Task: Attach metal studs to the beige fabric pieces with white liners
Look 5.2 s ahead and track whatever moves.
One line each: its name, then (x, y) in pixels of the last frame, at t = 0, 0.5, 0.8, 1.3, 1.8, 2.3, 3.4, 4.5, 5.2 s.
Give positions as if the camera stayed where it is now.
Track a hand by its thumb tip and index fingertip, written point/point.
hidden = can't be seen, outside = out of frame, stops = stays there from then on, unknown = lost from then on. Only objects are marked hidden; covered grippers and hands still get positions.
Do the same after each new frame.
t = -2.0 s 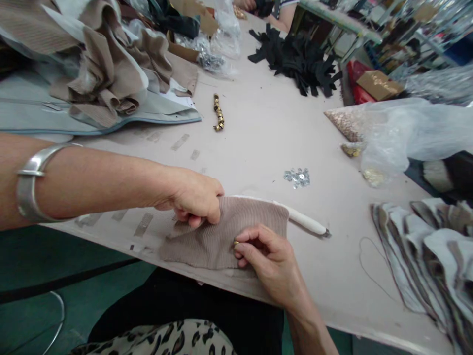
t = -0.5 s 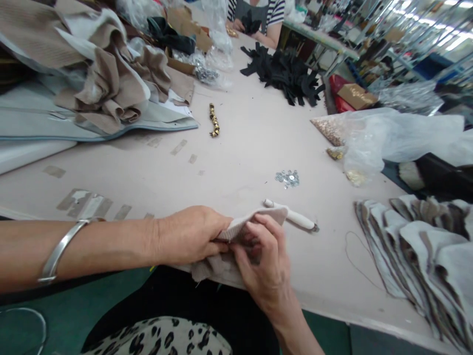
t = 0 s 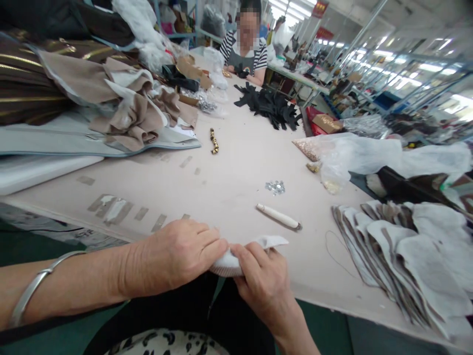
beige ribbed fabric piece with white liner: (233, 259) (227, 280) (226, 281) (230, 248) (237, 236) (239, 242) (238, 240) (238, 243) (230, 245)
white-handled hand tool: (279, 216) (279, 216) (279, 216) (279, 216) (279, 216) (279, 216) hidden (294, 206) (259, 228)
small silver washer: hidden hidden hidden hidden hidden hidden (247, 205) (226, 232) (226, 232)
left hand: (218, 248)/(215, 259) (210, 268)/(215, 277) (207, 268)/(219, 281) (213, 235)/(226, 240) (217, 237)/(225, 238) (203, 249)/(229, 236) (215, 253)/(225, 240) (209, 251)/(224, 241) (212, 250)/(224, 243)
right hand: (238, 256)/(229, 250) (240, 273)/(229, 274) (239, 274)/(232, 284) (242, 241)/(239, 244) (248, 256)/(240, 240) (283, 215)/(279, 211) (248, 206)/(247, 197) (283, 206)/(285, 202) (271, 193)/(272, 221)

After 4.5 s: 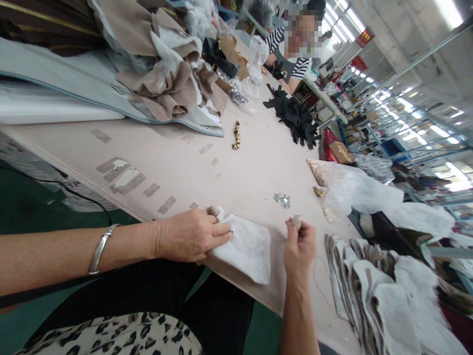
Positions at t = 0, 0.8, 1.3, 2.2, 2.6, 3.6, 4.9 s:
beige ribbed fabric piece with white liner: (240, 247) (232, 245) (230, 249) (232, 247) (242, 251) (417, 352) hidden
white-handled hand tool: (297, 224) (257, 232) (256, 234) (267, 230) (276, 230) stops
left hand: (210, 245)/(226, 240) (212, 246)/(226, 242) (214, 245)/(220, 241) (211, 245)/(215, 244) (210, 222)/(219, 234) unknown
right hand: (292, 222)/(294, 219) (291, 209)/(281, 236) (240, 215)/(249, 242) (260, 209)/(262, 236) (252, 229)/(258, 214) (392, 297)/(384, 293) unknown

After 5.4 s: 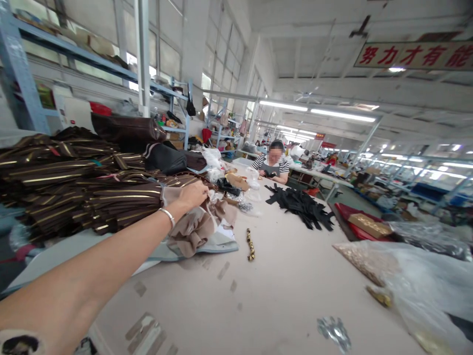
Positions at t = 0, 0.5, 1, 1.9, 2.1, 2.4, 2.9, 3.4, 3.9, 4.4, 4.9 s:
beige ribbed fabric piece with white liner: (203, 197) (244, 207) outside outside outside outside outside outside outside outside outside
left hand: (213, 195)/(209, 193) (246, 185)/(240, 190) outside outside (271, 336)/(262, 337) (250, 313)/(249, 312) outside/(239, 334) outside outside/(258, 327) outside outside/(263, 347)

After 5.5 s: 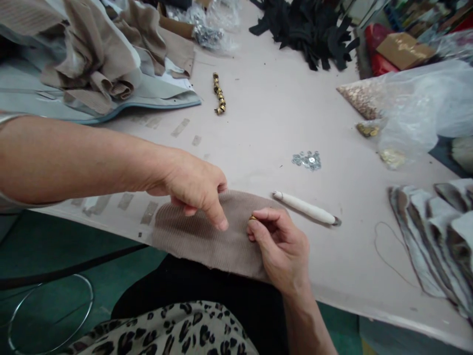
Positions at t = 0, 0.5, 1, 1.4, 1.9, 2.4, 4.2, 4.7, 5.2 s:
beige ribbed fabric piece with white liner: (218, 237) (223, 241) (228, 245) (232, 248) (231, 250) (229, 250) outside (237, 274) (246, 233)
gold metal stud: (253, 218) (246, 240) (242, 245) (247, 246) (236, 258) (225, 268) hidden hidden hidden
right hand: (251, 222)/(251, 216) (244, 244)/(246, 242) (242, 246)/(243, 246) (245, 250)/(247, 248) (238, 260)/(234, 257) (226, 267)/(222, 267) (227, 349)/(222, 318) unknown

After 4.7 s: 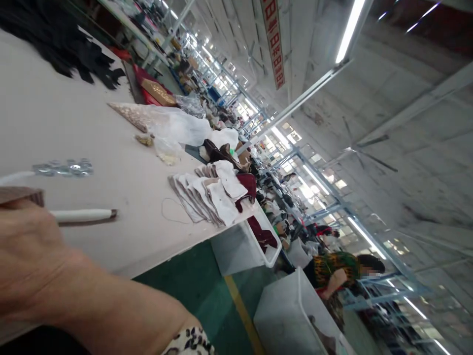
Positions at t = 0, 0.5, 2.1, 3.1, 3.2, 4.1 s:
white-handled hand tool: (78, 215) (78, 215) (78, 215) (78, 215) (78, 215) (37, 234)

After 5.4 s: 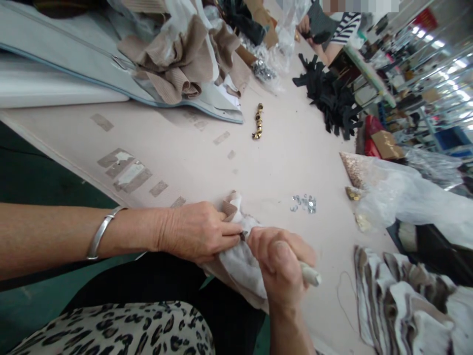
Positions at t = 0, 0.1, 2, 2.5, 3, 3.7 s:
beige ribbed fabric piece with white liner: (238, 258) (239, 263) hidden outside hidden hidden
white-handled hand tool: (285, 258) (276, 261) (308, 230) stops
small handful of gold studs: hidden hidden hidden hidden (225, 246) (203, 227)
right hand: (275, 241)/(275, 271) (262, 237)/(266, 267) unknown

